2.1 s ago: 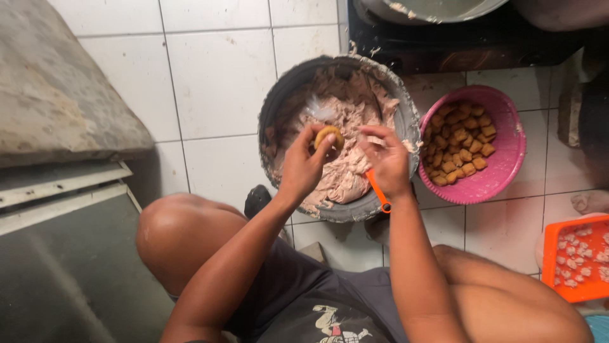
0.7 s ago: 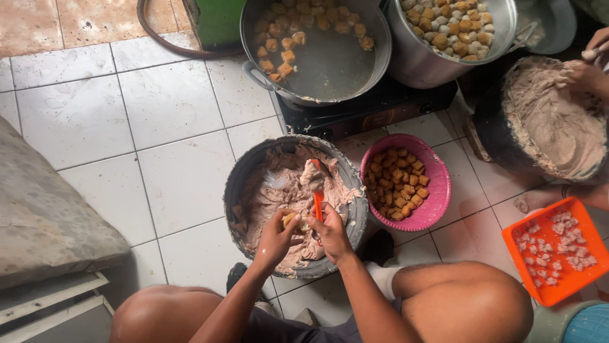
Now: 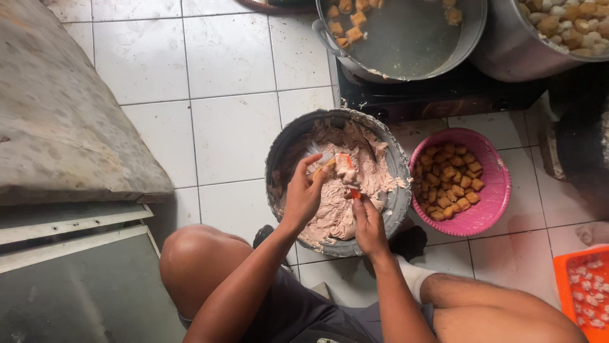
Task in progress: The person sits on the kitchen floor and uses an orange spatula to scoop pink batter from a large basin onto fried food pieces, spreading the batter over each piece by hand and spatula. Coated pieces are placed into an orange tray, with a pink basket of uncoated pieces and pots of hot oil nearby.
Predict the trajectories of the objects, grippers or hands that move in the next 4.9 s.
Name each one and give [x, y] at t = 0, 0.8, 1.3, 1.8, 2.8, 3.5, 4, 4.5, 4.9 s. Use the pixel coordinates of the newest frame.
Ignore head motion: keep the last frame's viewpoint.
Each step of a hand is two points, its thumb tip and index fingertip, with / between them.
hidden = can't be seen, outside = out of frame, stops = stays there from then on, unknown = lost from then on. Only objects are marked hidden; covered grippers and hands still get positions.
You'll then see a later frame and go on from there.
orange spatula: [351, 187] [349, 192] [366, 208] [372, 213] [372, 213] [368, 214] [366, 215] [315, 233] [295, 232]
fried tofu piece: [324, 169] [308, 160] [369, 60] hidden hidden hidden hidden hidden hidden
fried tofu piece: hidden hidden hidden hidden [354, 177] [333, 189] [299, 165] [293, 166] [298, 166]
left hand: [323, 174]/[319, 160] [317, 166]/[300, 140] [377, 64]/[335, 53] [321, 181]/[314, 150] [349, 203]/[342, 178] [321, 190]/[329, 183] [285, 167]/[287, 167] stops
right hand: [358, 200]/[346, 199] [359, 205]/[360, 195] [367, 220]/[374, 209] [442, 182]/[444, 178] [361, 173]/[360, 173] [346, 189]/[344, 188] [373, 233]/[379, 225] [325, 242]/[320, 231] [297, 238]/[291, 224]

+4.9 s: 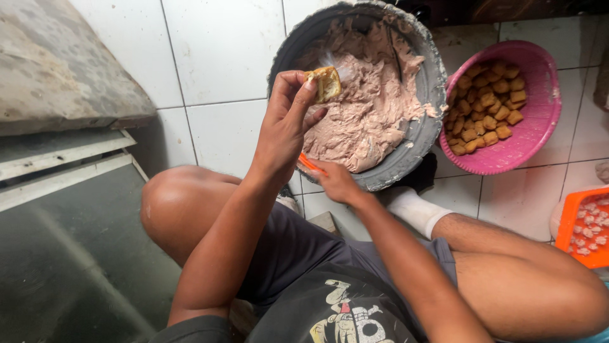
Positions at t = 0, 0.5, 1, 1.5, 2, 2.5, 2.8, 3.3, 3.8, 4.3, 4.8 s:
orange spatula: [306, 162] [374, 128] [373, 90] [381, 101] [388, 106] [408, 117] [387, 125] [381, 135] [382, 137] [388, 141] [388, 141]
fried tofu piece: [324, 84] [308, 76] [313, 76] [327, 66] [351, 74] [318, 83] [332, 101] [352, 117] hidden hidden hidden
left hand: [308, 82]/[309, 84] [297, 77]/[309, 63] [302, 80]/[310, 71] [317, 73]/[322, 63] [331, 88]/[339, 59] [324, 97]/[308, 42] [336, 107]/[333, 64] [362, 125]/[351, 99] outside [352, 150]/[354, 131] [367, 141]/[369, 127]
right hand: [308, 168]/[301, 152] [368, 137]/[364, 131] [373, 97]/[363, 93] [393, 115]/[369, 121] [395, 119]/[396, 104] [419, 126]/[421, 111] [399, 138]/[394, 124] [389, 146]/[389, 139] [384, 149]/[391, 142] [451, 113]/[455, 109] [443, 131]/[440, 132]

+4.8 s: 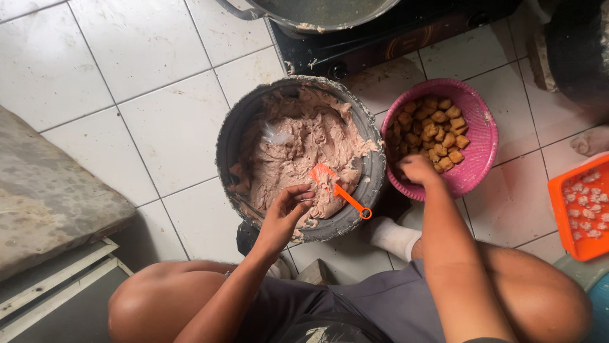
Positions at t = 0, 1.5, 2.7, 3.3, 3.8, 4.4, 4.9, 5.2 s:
orange spatula: [339, 190] [334, 190] [333, 165] [331, 167] [311, 186] [310, 191] [310, 201] [306, 191]
fried tofu piece: hidden [261, 200] [289, 190] [319, 189] [265, 166] [266, 182] [264, 187] [250, 176]
left hand: [308, 203]/[310, 188] [259, 200]/[258, 167] [289, 190]/[281, 174] [306, 196]/[303, 179] [264, 173]/[270, 173] [274, 195]/[263, 173] [266, 196]/[257, 181] [253, 186]/[250, 169]
right hand: [395, 161]/[395, 161] [350, 207]/[352, 197] [331, 183]/[328, 180] [324, 188]/[320, 186] [324, 189]/[308, 200] [324, 198]/[322, 178] [323, 209]/[319, 188] [318, 199]/[310, 186]

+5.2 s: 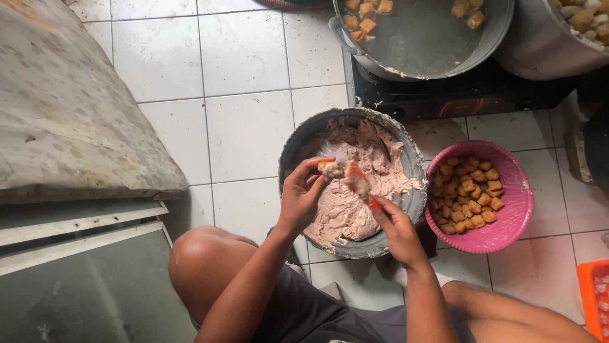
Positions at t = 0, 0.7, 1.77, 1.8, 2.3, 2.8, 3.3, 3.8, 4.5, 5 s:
orange spatula: [368, 196] [461, 194] [461, 195] [464, 195] [454, 194] [485, 180] [403, 183] [412, 182] [379, 185] [378, 187]
fried tofu piece: hidden hidden hidden hidden hidden [447, 175] [364, 198] [368, 194] [356, 180] [330, 168]
left hand: [329, 177]/[331, 162] [368, 91]/[362, 76] [347, 195]/[350, 184] [347, 194]/[350, 184] [345, 194]/[350, 185] [349, 182]/[355, 169] [359, 198]/[365, 192] [362, 196]/[361, 200] [354, 193]/[354, 170] [339, 178]/[332, 158]
right hand: [374, 207]/[367, 197] [459, 206]/[437, 194] [439, 200]/[450, 203] [440, 200]/[451, 204] [429, 197]/[441, 201] [448, 176]/[463, 183] [363, 207]/[382, 199] [377, 200]/[386, 192] [377, 194]/[378, 179] [380, 195]/[384, 180]

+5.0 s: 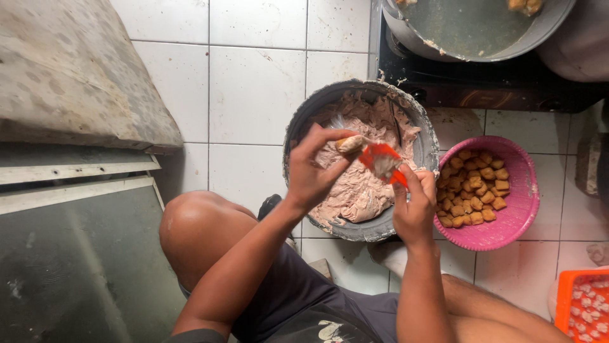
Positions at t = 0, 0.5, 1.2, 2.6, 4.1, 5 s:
orange spatula: [395, 172] [376, 184] [457, 170] [372, 208] [372, 208] [371, 201]
fried tofu piece: [349, 145] [361, 152] [431, 54] hidden hidden hidden
left hand: [357, 158]/[353, 134] [347, 154]/[352, 143] [415, 58]/[390, 47] [343, 161]/[348, 144] [364, 182]/[370, 162] [307, 144]/[310, 136]
right hand: [394, 181]/[401, 166] [376, 192]/[379, 173] [448, 179]/[440, 162] [436, 183]/[442, 175] [376, 177]/[376, 172] [374, 211]/[379, 209]

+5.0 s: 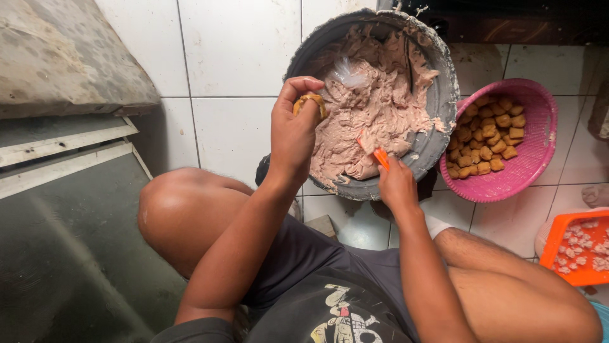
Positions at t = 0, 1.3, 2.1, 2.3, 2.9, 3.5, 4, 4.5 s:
orange spatula: [379, 154] [372, 143] [390, 151] [391, 131] [427, 144] [423, 149] [383, 172] [377, 177]
fried tofu piece: [309, 106] [336, 108] [368, 103] [377, 113] [389, 122] [385, 127] [391, 110] hidden
left hand: [316, 99]/[320, 88] [340, 107]/[340, 95] [362, 108]/[361, 104] [378, 130]/[373, 95] [385, 136]/[384, 118] [386, 136]/[390, 120] [393, 106]/[399, 113] [410, 64]/[414, 54]
right hand: [382, 166]/[387, 163] [372, 157]/[363, 158] [401, 153]/[378, 155] [398, 151]/[383, 148] [426, 160]/[437, 153] [428, 166]/[427, 159] [382, 180]/[390, 174] [386, 173]/[388, 172]

